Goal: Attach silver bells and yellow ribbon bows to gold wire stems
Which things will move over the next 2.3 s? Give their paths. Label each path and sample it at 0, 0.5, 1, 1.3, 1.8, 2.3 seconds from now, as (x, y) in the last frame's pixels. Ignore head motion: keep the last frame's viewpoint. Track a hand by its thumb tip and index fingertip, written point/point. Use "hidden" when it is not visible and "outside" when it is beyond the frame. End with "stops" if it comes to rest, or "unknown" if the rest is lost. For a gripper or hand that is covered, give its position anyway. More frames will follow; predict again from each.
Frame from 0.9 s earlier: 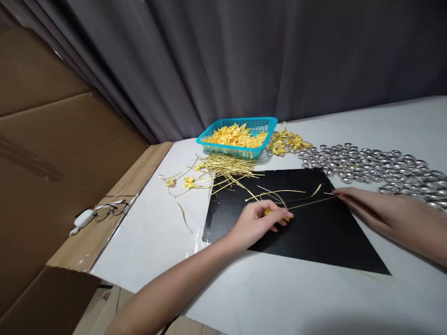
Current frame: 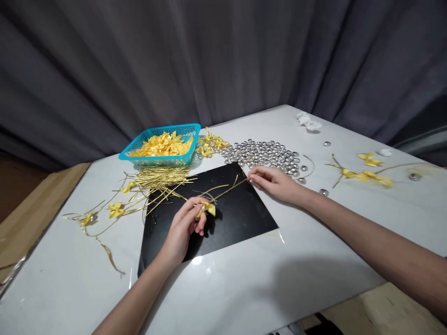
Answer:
yellow bow with silver bell and gold stem: (208, 209) (242, 222) (236, 223) (232, 221) (217, 234) (202, 225)
left hand: (205, 203)/(209, 206) (222, 214)/(222, 210) (232, 223)/(234, 236) (230, 222)/(228, 236) (215, 229)/(203, 237) (215, 213)/(215, 213)
right hand: (249, 176)/(248, 181) (255, 163)/(253, 168) (268, 153)/(265, 157) (267, 154)/(265, 158) (254, 169)/(255, 174) (256, 168)/(255, 172)

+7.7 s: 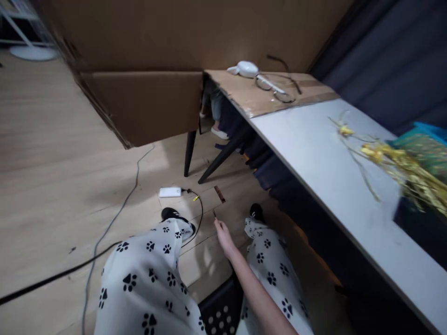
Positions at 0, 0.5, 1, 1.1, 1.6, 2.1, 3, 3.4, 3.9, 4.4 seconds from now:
pink thread snips: (216, 219) (303, 263) hidden hidden outside outside outside outside outside outside

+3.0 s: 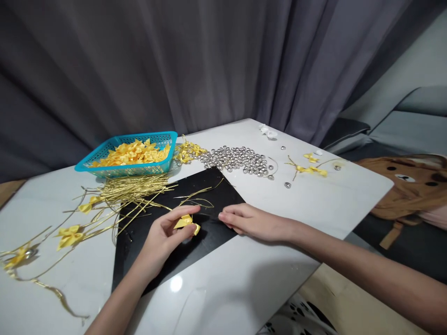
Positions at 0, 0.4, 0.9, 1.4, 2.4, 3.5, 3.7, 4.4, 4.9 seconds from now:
yellow bow with silver bell and gold stem: (186, 224) (188, 225) (189, 227) (188, 226) (187, 226) (185, 228) (188, 235) (185, 234) (180, 223)
pink thread snips: (215, 220) (210, 218) (206, 220) (203, 224) (203, 225) (202, 225) (202, 225) (203, 222) (222, 190)
left hand: (199, 224)/(199, 209) (200, 227)/(201, 209) (202, 227)/(203, 213) (202, 226)/(202, 209) (202, 228)/(202, 206) (199, 226)/(202, 209) (197, 229)/(209, 214) (191, 230)/(206, 210) (186, 216)/(189, 208)
right hand: (216, 218)/(234, 229) (209, 217)/(228, 228) (204, 220)/(226, 233) (203, 221)/(226, 236) (201, 223)/(223, 236) (204, 223)/(225, 236) (202, 224)/(224, 237) (203, 221)/(223, 235) (202, 204)/(212, 201)

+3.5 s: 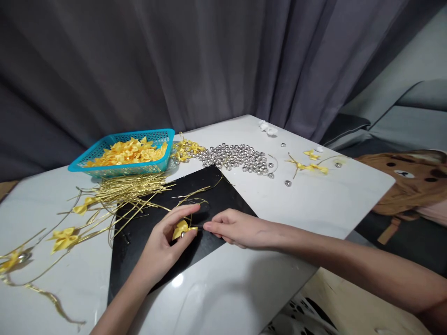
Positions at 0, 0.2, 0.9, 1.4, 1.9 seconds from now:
pink thread snips: (200, 226) (200, 226) (201, 222) (221, 190) (202, 183)
left hand: (197, 227)/(200, 209) (195, 230)/(207, 214) (189, 231)/(204, 211) (184, 217)/(187, 209) (168, 212)/(173, 206)
right hand: (202, 224)/(224, 237) (200, 225)/(223, 238) (201, 222)/(222, 235) (200, 204)/(210, 201) (197, 198)/(205, 200)

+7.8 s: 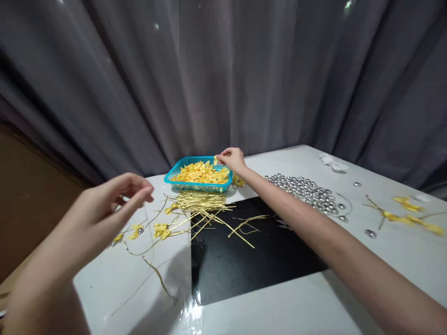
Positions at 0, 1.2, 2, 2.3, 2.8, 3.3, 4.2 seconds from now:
plain yellow ribbon bow: (217, 160) (249, 256) (249, 256) (249, 256) (251, 250) (249, 262) (247, 264)
left hand: (152, 192)/(151, 192) (181, 224)/(178, 221) (166, 225)/(157, 223) (163, 217)/(160, 215) (184, 220)/(179, 212) (245, 260)/(242, 260) (246, 258)/(238, 259)
right hand: (215, 156)/(216, 156) (252, 251)/(256, 255) (252, 252)/(255, 256) (252, 252)/(256, 257) (255, 247)/(255, 250) (254, 261)/(253, 262) (255, 256)/(255, 259)

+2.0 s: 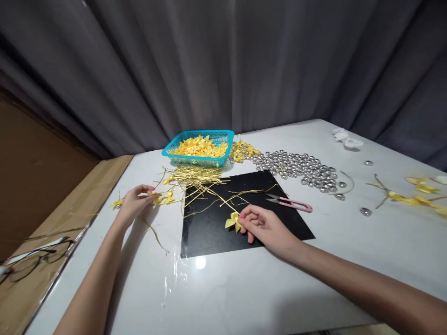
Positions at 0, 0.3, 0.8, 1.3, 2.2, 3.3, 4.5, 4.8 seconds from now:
plain yellow ribbon bow: (233, 221) (233, 222) (236, 217) (233, 227) (231, 227) (234, 237) (235, 236) (233, 234)
left hand: (162, 193)/(155, 191) (159, 186)/(158, 184) (176, 188)/(174, 182) (229, 224)/(228, 225) (230, 223)/(223, 223) (230, 234)/(227, 234) (230, 233)/(227, 236) (227, 236)/(226, 238)
right hand: (236, 218)/(240, 222) (236, 218)/(241, 223) (240, 214)/(241, 217) (237, 225)/(237, 227) (239, 221)/(239, 225) (237, 232)/(239, 235) (238, 232)/(239, 235) (240, 236)/(236, 235)

